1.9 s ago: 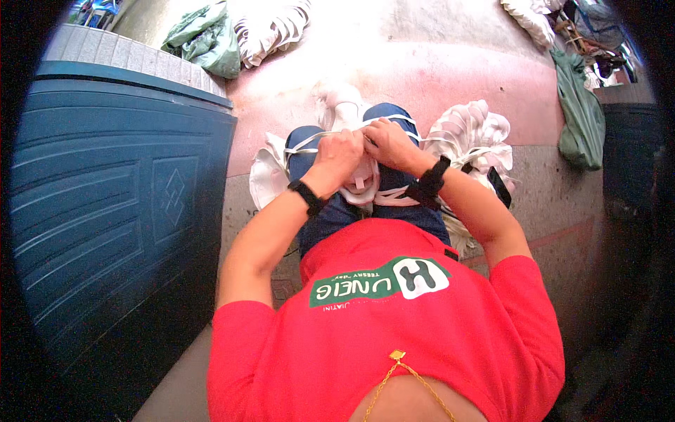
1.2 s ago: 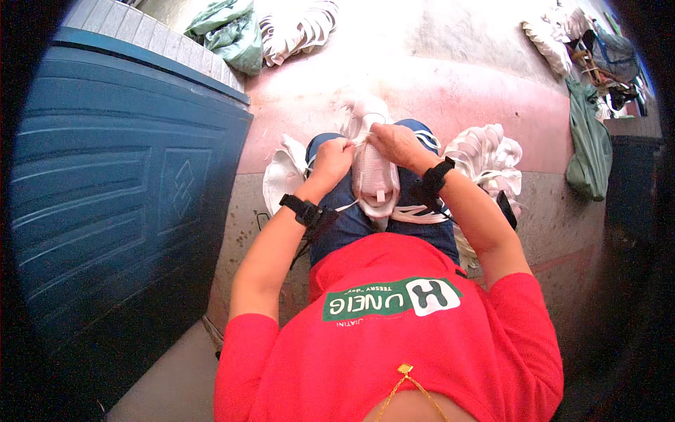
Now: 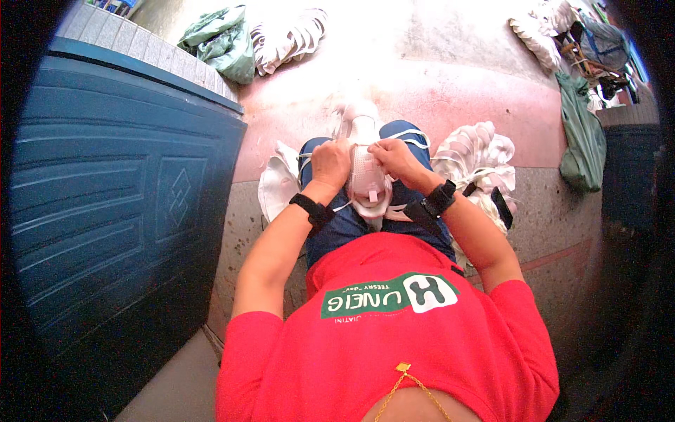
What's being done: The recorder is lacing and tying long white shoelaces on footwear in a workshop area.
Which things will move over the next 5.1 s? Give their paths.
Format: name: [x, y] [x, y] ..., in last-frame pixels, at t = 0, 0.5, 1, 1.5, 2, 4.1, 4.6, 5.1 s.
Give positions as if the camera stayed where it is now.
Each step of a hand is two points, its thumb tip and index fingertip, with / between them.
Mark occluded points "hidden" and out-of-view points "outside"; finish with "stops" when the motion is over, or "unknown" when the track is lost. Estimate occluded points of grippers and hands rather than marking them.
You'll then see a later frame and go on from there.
pale pink and white sneaker: [366, 161] [363, 176] [360, 178] [374, 174] stops
long white shoelace: [362, 143] [356, 146] [354, 143] [383, 155] [367, 135] [393, 111] [387, 136] [381, 153]
left hand: [351, 146]/[343, 151] [351, 159]/[348, 155] [349, 153]/[348, 146] [384, 175]/[390, 164] [367, 142]/[366, 147] [382, 138]/[378, 125] [362, 159]/[362, 158] [147, 111]/[152, 113]
right hand: [370, 148]/[374, 161] [356, 157]/[365, 158] [356, 159]/[358, 159] [405, 160]/[402, 162] [379, 135]/[364, 136] unknown

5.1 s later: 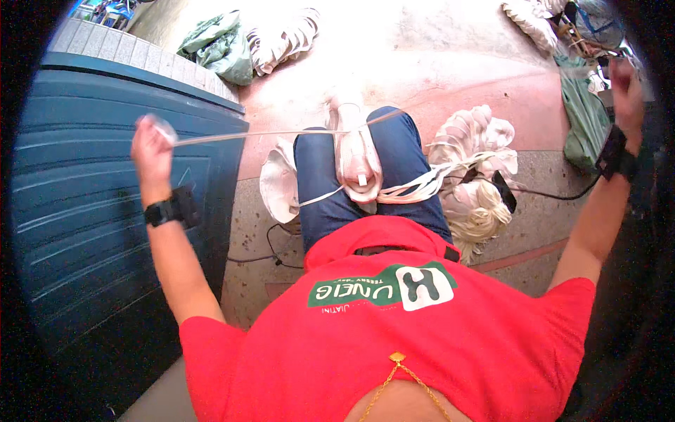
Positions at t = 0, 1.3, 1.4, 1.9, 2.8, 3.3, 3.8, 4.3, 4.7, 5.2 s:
long white shoelace: [348, 131] [347, 136] [346, 137] [353, 137] [349, 138] [360, 131] [379, 132] [358, 144] [343, 138] [346, 136]
left hand: [144, 119]/[148, 120] [331, 147]/[328, 149] [331, 146]/[328, 148] [342, 149]/[333, 147] [337, 151]/[336, 147] [349, 124]/[343, 121] [374, 131]/[372, 125] [332, 137]/[336, 123] [327, 135]/[328, 124] [331, 134]/[330, 123]
right hand: [611, 66]/[612, 66] [370, 141]/[370, 138] [368, 144]/[368, 142] [372, 141]/[376, 141] [370, 143]/[365, 139] [368, 153]/[368, 150] [549, 56]/[560, 51] [379, 123]/[375, 123] [346, 152]/[348, 152] unknown

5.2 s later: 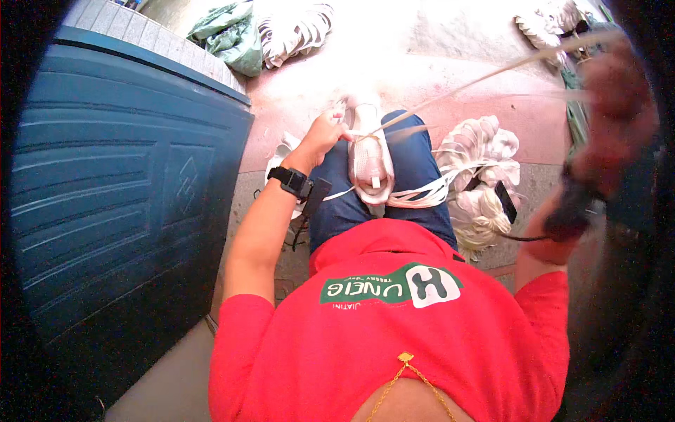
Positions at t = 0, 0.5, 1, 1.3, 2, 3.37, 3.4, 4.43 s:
long white shoelace: [372, 132] [398, 121] [370, 138] [366, 141] [363, 142] [370, 141] [370, 141] [375, 136]
left hand: [348, 129]/[347, 118] [367, 106]/[372, 110] [134, 113]/[142, 111] [225, 99]/[225, 87] [344, 150]/[340, 151] [353, 142]/[349, 141] [355, 136]/[350, 135] [373, 134]/[367, 132]

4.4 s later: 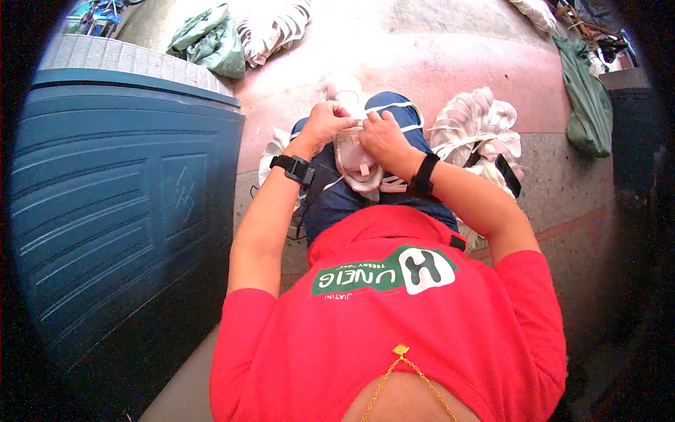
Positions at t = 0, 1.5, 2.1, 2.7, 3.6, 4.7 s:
pale pink and white sneaker: [354, 146] [358, 140] [352, 137] [354, 127] [356, 140] [356, 140]
long white shoelace: [360, 122] [367, 130] [352, 132] [338, 130] [353, 134] [355, 133]
left hand: [356, 121]/[350, 120] [347, 130]/[344, 122] [331, 131]/[329, 131] [318, 128]/[321, 122] [334, 133]/[330, 124] [243, 88]/[245, 104]
right hand: [371, 145]/[372, 143] [586, 46]/[575, 37] [358, 156]/[360, 155] [352, 151]/[356, 147] [461, 119]/[451, 121] [435, 112]/[433, 99]

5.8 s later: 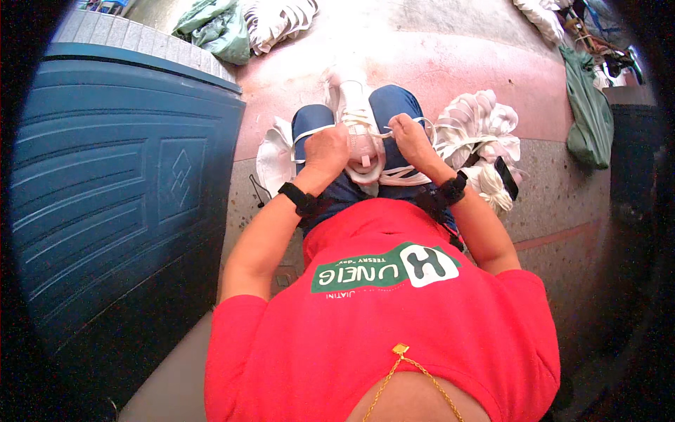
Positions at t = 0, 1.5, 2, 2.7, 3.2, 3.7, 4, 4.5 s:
long white shoelace: [361, 127] [359, 122] [356, 121] [359, 122] [354, 121] [351, 119] [357, 126] [348, 133]
left hand: [348, 134]/[341, 137] [352, 133]/[349, 135] [361, 129]/[361, 137] outside [200, 26]/[210, 25] [346, 144]/[345, 139] [353, 144]/[349, 135] [318, 140]/[315, 137]
right hand: [393, 122]/[395, 124] [375, 142]/[372, 130] [365, 125]/[364, 122] [386, 112]/[381, 112] [372, 125]/[374, 128] [365, 122]/[360, 115] [370, 128]/[368, 118] [360, 132]/[356, 115]

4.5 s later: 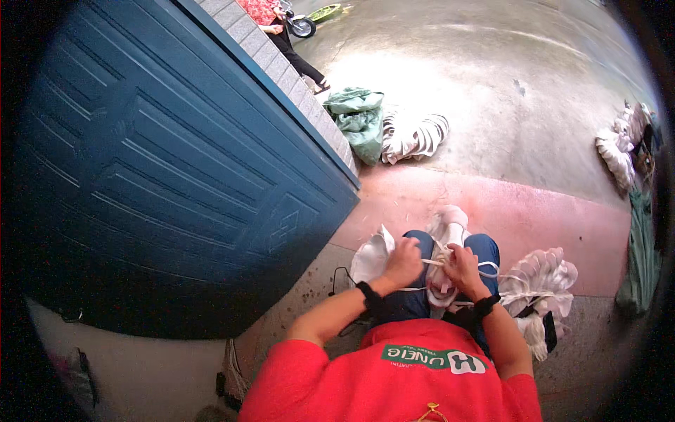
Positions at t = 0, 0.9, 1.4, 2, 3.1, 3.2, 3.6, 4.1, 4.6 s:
left hand: [414, 259]/[413, 255] [435, 253]/[434, 249] [439, 262]/[439, 254] [426, 263]/[417, 271] [437, 278]/[443, 272] [439, 279]/[445, 273] [439, 277]/[442, 272] [426, 263]/[423, 264] [429, 263]/[428, 262]
right hand: [448, 264]/[450, 249] [465, 269]/[469, 256] [461, 263]/[469, 268] [478, 265]/[478, 262] [465, 279]/[462, 272] [463, 279]/[461, 274] [472, 275]/[471, 278] [469, 270]/[470, 274] [462, 272]/[461, 273]

